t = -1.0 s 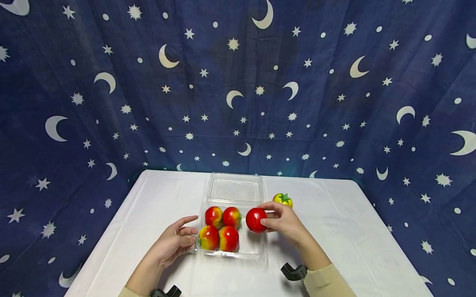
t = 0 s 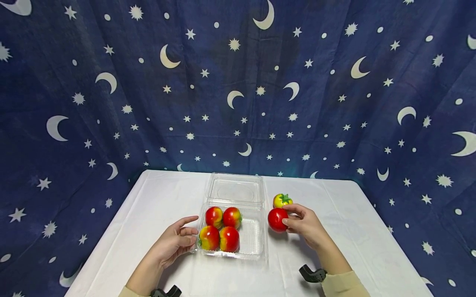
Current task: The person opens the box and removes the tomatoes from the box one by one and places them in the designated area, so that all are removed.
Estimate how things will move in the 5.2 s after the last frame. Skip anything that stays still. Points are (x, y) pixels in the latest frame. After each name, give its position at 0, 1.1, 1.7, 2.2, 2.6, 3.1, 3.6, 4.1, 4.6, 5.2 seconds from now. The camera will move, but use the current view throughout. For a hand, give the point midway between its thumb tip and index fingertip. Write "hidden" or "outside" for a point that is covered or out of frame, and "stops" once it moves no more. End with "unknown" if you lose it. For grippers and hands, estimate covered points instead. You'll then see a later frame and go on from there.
right hand: (285, 216) (290, 218) (290, 218) (291, 218) (296, 216) (299, 213) (295, 211) (284, 215) (269, 219) (253, 224)

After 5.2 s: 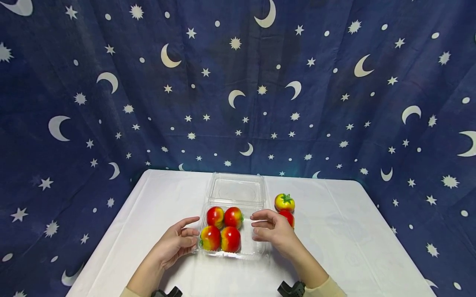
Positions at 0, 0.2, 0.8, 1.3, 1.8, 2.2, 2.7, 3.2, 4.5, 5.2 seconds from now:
red and yellow tomato: (231, 239) (231, 239) (231, 239) (231, 239) (230, 240) (230, 239) (231, 235) (232, 230) (248, 215) (262, 208)
right hand: (254, 225) (250, 226) (240, 230) (233, 235) (230, 239) (231, 238) (233, 233) (236, 226) (254, 214) (270, 208)

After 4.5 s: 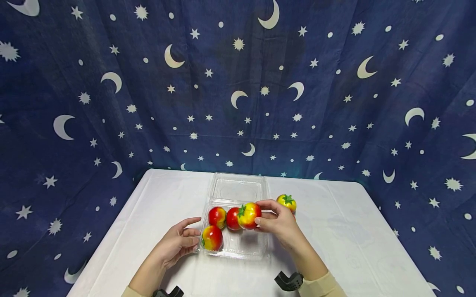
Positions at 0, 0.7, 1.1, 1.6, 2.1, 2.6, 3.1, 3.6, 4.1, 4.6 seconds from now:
red and yellow tomato: (250, 215) (264, 209) (276, 205) (289, 202) (299, 202) (304, 203) (308, 206) (307, 212) stops
right hand: (256, 214) (271, 208) (284, 205) (298, 201) (309, 200) (314, 202) (317, 206) (316, 211) (320, 211) (321, 209)

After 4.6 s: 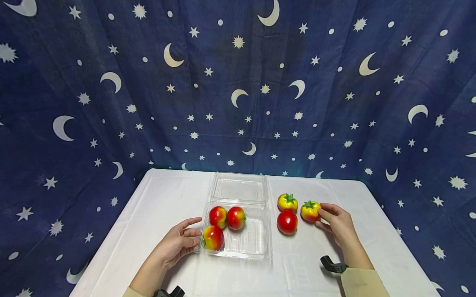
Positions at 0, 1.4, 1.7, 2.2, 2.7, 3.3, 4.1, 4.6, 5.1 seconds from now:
right hand: (322, 208) (321, 210) (323, 209) (322, 207) (315, 205) (301, 207) (276, 212) (261, 216) (253, 215)

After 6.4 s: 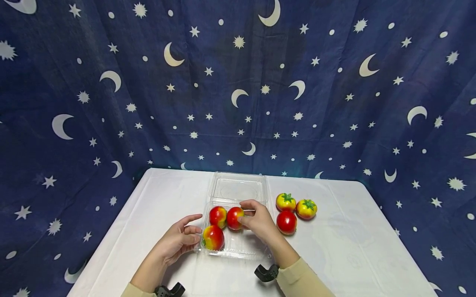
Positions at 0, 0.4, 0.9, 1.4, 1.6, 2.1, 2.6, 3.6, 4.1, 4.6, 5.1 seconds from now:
red and yellow tomato: (236, 218) (235, 218) (236, 219) (235, 218) (236, 219) (238, 217) (241, 216) (255, 213) (267, 212) (280, 213) (295, 214)
right hand: (240, 212) (237, 212) (238, 213) (236, 214) (236, 216) (241, 215) (246, 213) (262, 212) (275, 211) (291, 213) (305, 213)

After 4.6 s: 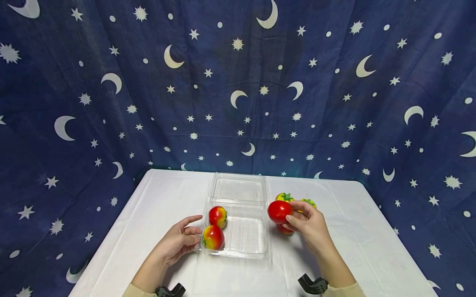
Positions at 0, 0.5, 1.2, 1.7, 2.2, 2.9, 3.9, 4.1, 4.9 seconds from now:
red and yellow tomato: (280, 212) (294, 214) (309, 217) (310, 221) (309, 225) stops
right hand: (290, 212) (304, 213) (319, 217) (320, 221) (319, 224) stops

